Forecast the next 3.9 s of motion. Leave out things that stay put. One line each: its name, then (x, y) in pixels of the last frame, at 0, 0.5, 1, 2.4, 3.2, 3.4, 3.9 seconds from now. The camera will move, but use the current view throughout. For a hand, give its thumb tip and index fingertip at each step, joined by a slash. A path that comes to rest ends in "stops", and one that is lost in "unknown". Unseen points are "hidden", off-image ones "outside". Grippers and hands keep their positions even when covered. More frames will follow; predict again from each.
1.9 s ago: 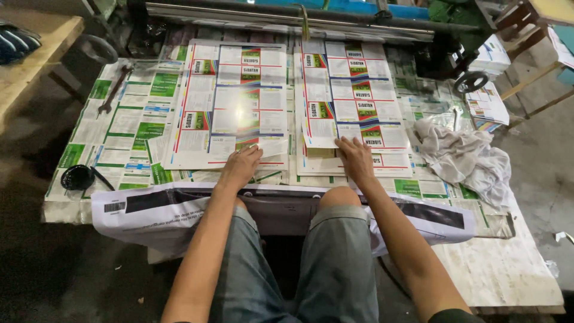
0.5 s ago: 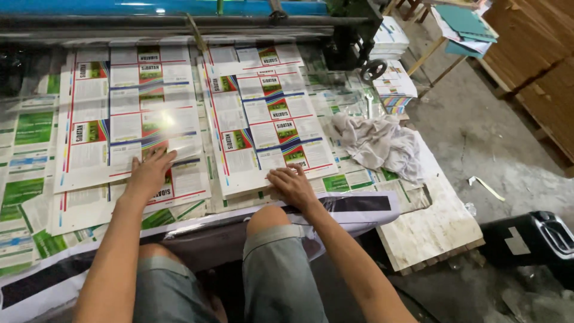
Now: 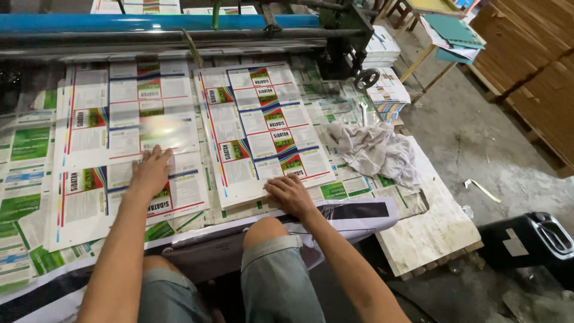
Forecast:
printed packaging sheet: (127, 106) (120, 89) (120, 89) hidden hidden hidden hidden
printed packaging sheet: (121, 190) (133, 182) (121, 167) (113, 151) (94, 158) (98, 154) (111, 145)
printed packaging sheet: (260, 128) (263, 131) (256, 122) (248, 102) (215, 85) stops
printed packaging sheet: hidden hidden hidden (216, 182) (216, 182) (216, 182) (227, 148)
left hand: (170, 167)/(170, 150) (191, 214)/(184, 188) (177, 196)/(175, 195) (183, 199)/(178, 193) (166, 201)/(171, 194) (168, 200)/(172, 191) (172, 192)/(176, 183)
right hand: (268, 196)/(266, 185) (273, 199)/(271, 192) (266, 176)/(270, 173) (265, 156)/(248, 142) (252, 218)/(247, 182) (249, 210)/(247, 178) (258, 195)/(254, 177)

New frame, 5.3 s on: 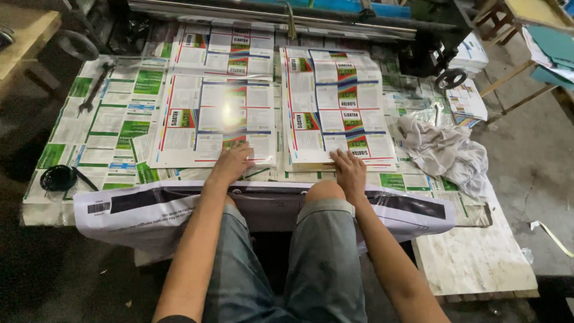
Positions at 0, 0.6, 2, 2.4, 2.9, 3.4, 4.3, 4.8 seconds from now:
printed packaging sheet: (336, 106) (328, 87) (334, 46) (334, 46) hidden hidden hidden hidden
printed packaging sheet: (218, 120) (218, 98) (223, 86) (225, 76) (229, 66) (230, 53) hidden hidden
printed packaging sheet: hidden (326, 158) (326, 158) (334, 105) (333, 101) (335, 103) (330, 84) (331, 76)
printed packaging sheet: hidden hidden (222, 132) (222, 132) (222, 132) (223, 117) (216, 89) (220, 78)
left hand: (252, 164)/(252, 152) (251, 156)/(246, 153) (250, 138)/(254, 133) (252, 126)/(256, 121) (257, 135)/(256, 118) (251, 168)/(249, 146) (250, 156)/(249, 151) (250, 136)/(255, 123)
right hand: (335, 165)/(332, 152) (328, 147)/(327, 135) (330, 168)/(327, 157) (332, 167)/(332, 164) (328, 167)/(340, 165) (341, 161)/(332, 145) (323, 141)/(320, 128) (322, 133)/(325, 116)

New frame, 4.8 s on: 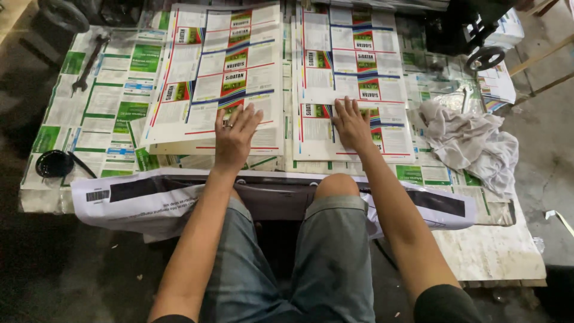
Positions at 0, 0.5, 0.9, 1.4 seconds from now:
printed packaging sheet: (348, 54) (349, 30) (349, 30) hidden
printed packaging sheet: (220, 76) (222, 79) (234, 66) (244, 55)
left hand: (254, 126)/(260, 111) (253, 137)/(261, 126) (255, 126)/(261, 117) (258, 111)/(263, 96)
right hand: (334, 118)/(338, 99) (342, 162)/(343, 142) (343, 166)/(346, 146) (345, 164)/(349, 145)

